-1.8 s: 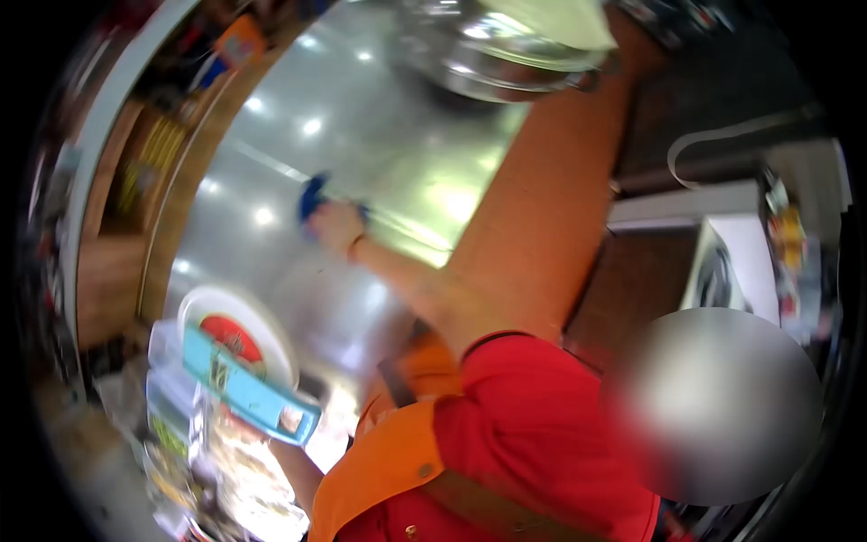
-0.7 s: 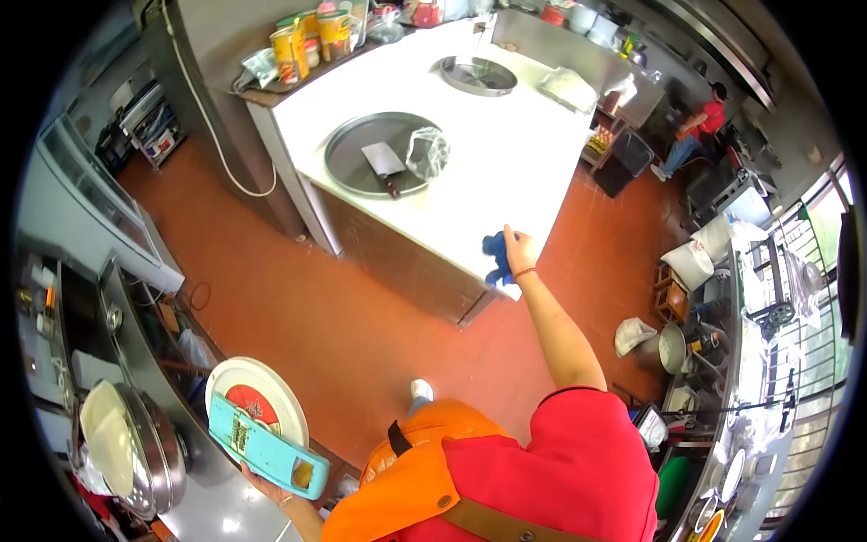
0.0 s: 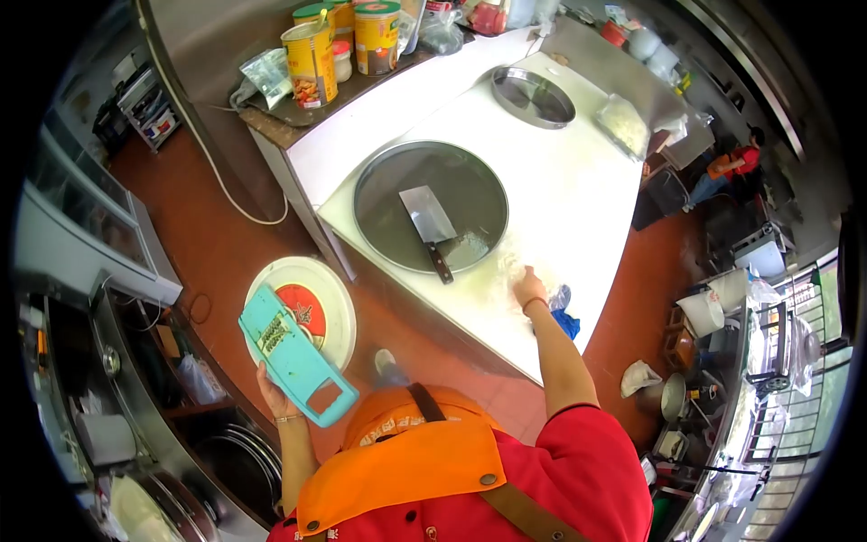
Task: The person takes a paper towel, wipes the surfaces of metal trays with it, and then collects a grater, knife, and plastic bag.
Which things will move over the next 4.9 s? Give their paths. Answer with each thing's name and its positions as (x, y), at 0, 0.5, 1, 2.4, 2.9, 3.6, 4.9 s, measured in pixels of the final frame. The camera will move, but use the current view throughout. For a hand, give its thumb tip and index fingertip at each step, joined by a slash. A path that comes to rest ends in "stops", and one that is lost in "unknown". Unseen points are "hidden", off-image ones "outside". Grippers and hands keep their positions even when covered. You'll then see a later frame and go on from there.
turquoise grater: (297, 355) (403, 247) (529, 272) (542, 281) stops
white plate with red center: (301, 316) (426, 224) (542, 264) (551, 270) stops
clear plastic bag: (504, 268) (608, 223) (551, 209) (551, 209) hidden hidden hidden
cleaver with dark handle: (429, 222) (429, 222) (429, 222) (421, 219) (420, 211) (535, 267) (563, 297)
shiny round steel tray: (532, 98) (532, 98) (532, 98) (530, 100) (547, 179) (558, 190) (558, 190)
left hand: (262, 361)/(279, 339) (370, 233)/(390, 231) (515, 251)/(519, 256) (430, 259)/(418, 260) (415, 250)/(407, 251) (506, 289)/(498, 281) (503, 420)/(503, 416)
right hand: (513, 278)/(534, 265) (598, 231)/(602, 225) (585, 243)/(591, 239) (547, 119)/(544, 124) (597, 207)/(598, 211) (603, 304)/(599, 305) (480, 535)/(474, 536)

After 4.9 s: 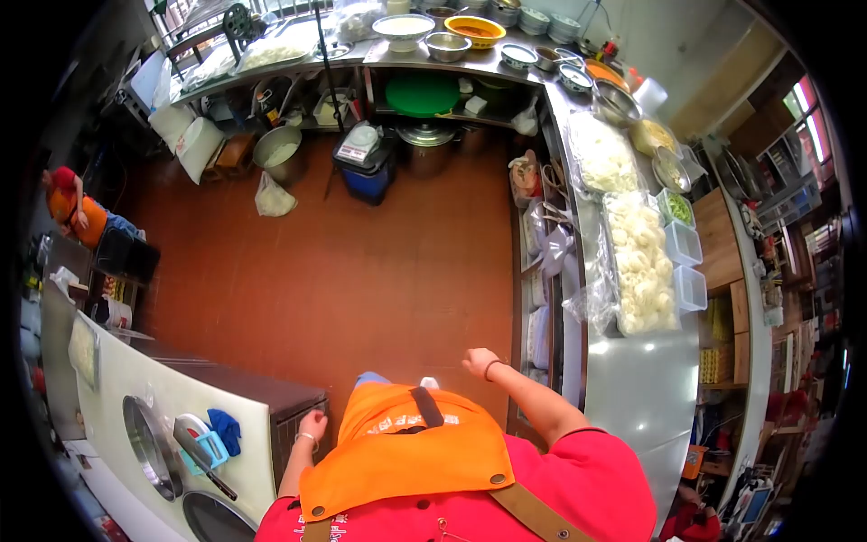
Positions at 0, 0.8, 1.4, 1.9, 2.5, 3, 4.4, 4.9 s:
white paper towel: hidden hidden hidden hidden (427, 36) (401, 18) (419, 58) (472, 94)
pack of paper towels: (475, 104) (475, 104) hidden hidden (375, 133) (356, 120) (394, 113) (438, 141)
left hand: (325, 417)/(323, 414) (369, 151)/(369, 152) (381, 184)/(378, 192) (419, 114)/(412, 121) (379, 67)/(381, 74) (362, 45)/(355, 51) (404, 47)/(388, 42) (439, 75)/(441, 81)
right hand: (463, 361)/(470, 360) (473, 131)/(482, 127) (470, 115)/(474, 111) (471, 107)/(473, 105) (433, 34)/(432, 37) (414, 17)/(412, 17) (415, 49)/(412, 47) (453, 83)/(449, 89)

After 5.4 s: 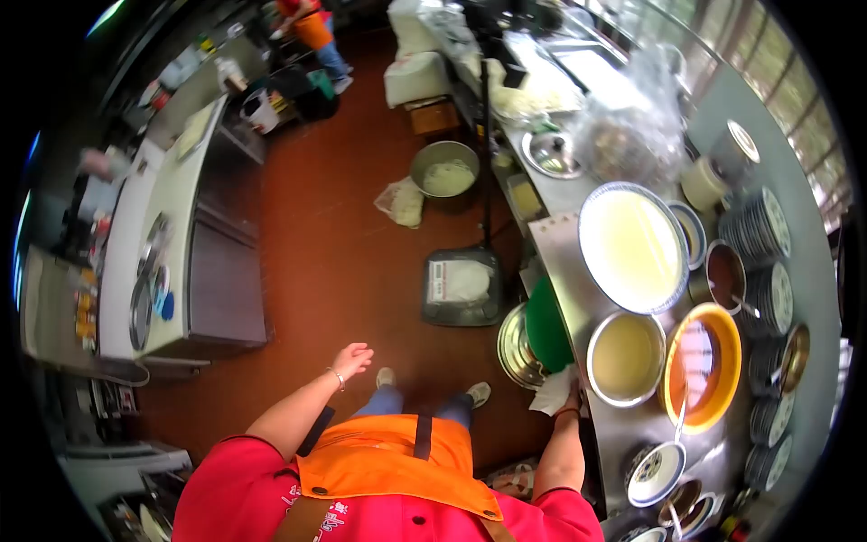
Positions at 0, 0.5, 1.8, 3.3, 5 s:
shiny round steel tray: (153, 244) (153, 244) (153, 244) (97, 287) (93, 294)
white paper towel: (553, 393) (380, 384) (134, 284) (88, 275) (96, 259)
left hand: (374, 352)/(368, 346) (291, 394)/(304, 384) (124, 343)/(131, 336) (103, 321)/(101, 309) (97, 319)/(95, 312)
right hand: (568, 377)/(565, 376) (372, 373)/(374, 364) (136, 288)/(136, 285) (93, 282)/(88, 280) (98, 276)/(99, 268)

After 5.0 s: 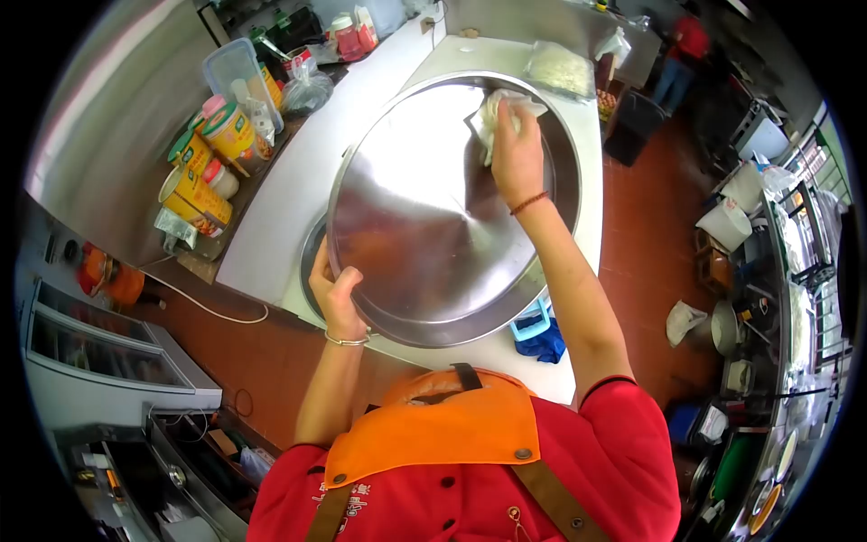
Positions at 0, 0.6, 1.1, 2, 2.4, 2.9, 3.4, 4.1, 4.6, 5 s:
shiny round steel tray: (454, 210) (438, 207) (451, 211) (452, 190) (458, 187) (432, 165) (444, 181) (481, 225) (441, 207) (408, 201)
white paper towel: (501, 117) (461, 194) (520, 156) (526, 186) (400, 281) (428, 264) (375, 257) (408, 192) (413, 267) (429, 259)
left hand: (356, 266)/(350, 236) (345, 273)/(337, 241) (346, 275)/(338, 237) (335, 262)/(328, 232) (361, 240)/(342, 194) (367, 228)/(343, 181) (357, 208)/(360, 202) (395, 236)/(388, 221) (363, 223)/(365, 216) (342, 245)/(339, 232)
right hand: (461, 155)/(468, 137) (466, 205)/(468, 183) (515, 164)/(518, 146) (515, 221)/(517, 207) (410, 284)/(408, 274) (446, 260)/(441, 251) (386, 270)/(378, 252) (418, 174)/(410, 166) (432, 272)/(424, 265) (442, 264)/(433, 247)

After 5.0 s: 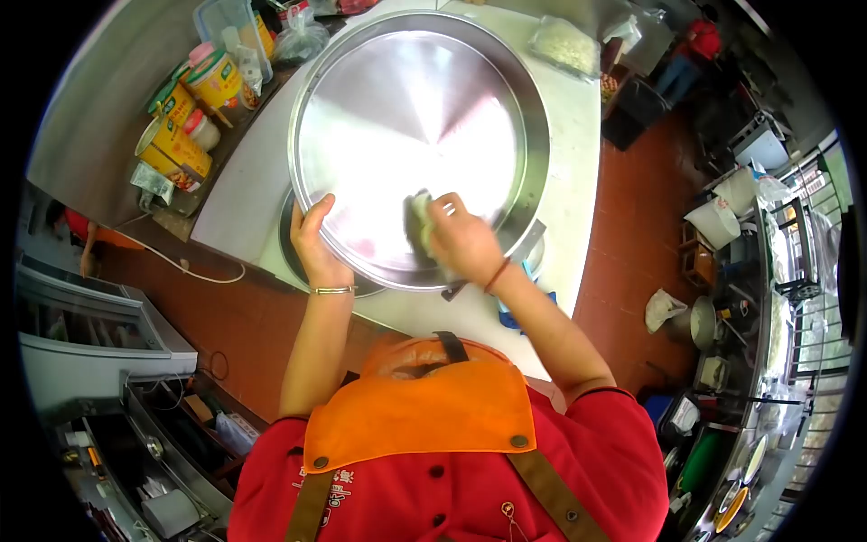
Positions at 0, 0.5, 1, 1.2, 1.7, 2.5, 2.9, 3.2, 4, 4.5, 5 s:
shiny round steel tray: (419, 150) (412, 139) (432, 145) (466, 176) (464, 185) (469, 195) (427, 172) (423, 176) (396, 95) (390, 71) (349, 165)
white paper towel: (423, 221) (492, 150) (388, 247) (373, 183) (479, 86) (402, 92) (524, 98) (531, 163) (602, 93) (438, 207) (442, 241)
left hand: (330, 200)/(327, 186) (320, 213)/(308, 177) (351, 204)/(334, 170) (379, 208)/(363, 179) (384, 231)/(366, 186) (365, 230)/(360, 191) (335, 230)/(327, 190) (334, 231)/(318, 176) (271, 185)/(271, 167) (323, 181)/(298, 143) (305, 257)/(308, 245)
right hand: (436, 227)/(428, 208) (508, 158)/(502, 146) (405, 252)/(400, 234) (384, 188)/(379, 166) (478, 107)/(480, 82) (421, 105)/(404, 77) (527, 93)/(539, 93) (536, 153)/(550, 162) (603, 96)/(626, 89) (456, 191)/(445, 208) (451, 226)/(449, 232)

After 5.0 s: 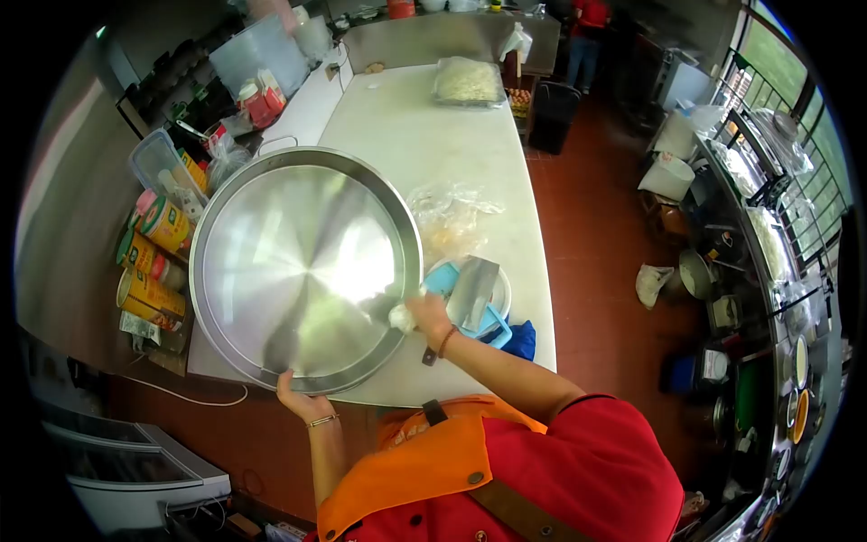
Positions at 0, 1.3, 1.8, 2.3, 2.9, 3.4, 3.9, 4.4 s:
shiny round steel tray: (306, 271) (428, 186) stops
dark round metal tray: hidden (329, 319) (329, 319) (317, 310) (312, 313) stops
white paper towel: (402, 316) (349, 275) (338, 262) (316, 246) (271, 331) (297, 353) (292, 352) (286, 285)
left hand: (287, 367)/(287, 356) (295, 384)/(283, 374) (296, 387)/(283, 374) (294, 379)/(273, 364) stops
right hand: (405, 300)/(406, 305) (349, 275)/(349, 253) (342, 285)/(329, 261) (320, 257)/(318, 245) (281, 345)/(270, 341) (299, 340)/(295, 341) (304, 354)/(288, 356) (292, 294)/(287, 287)

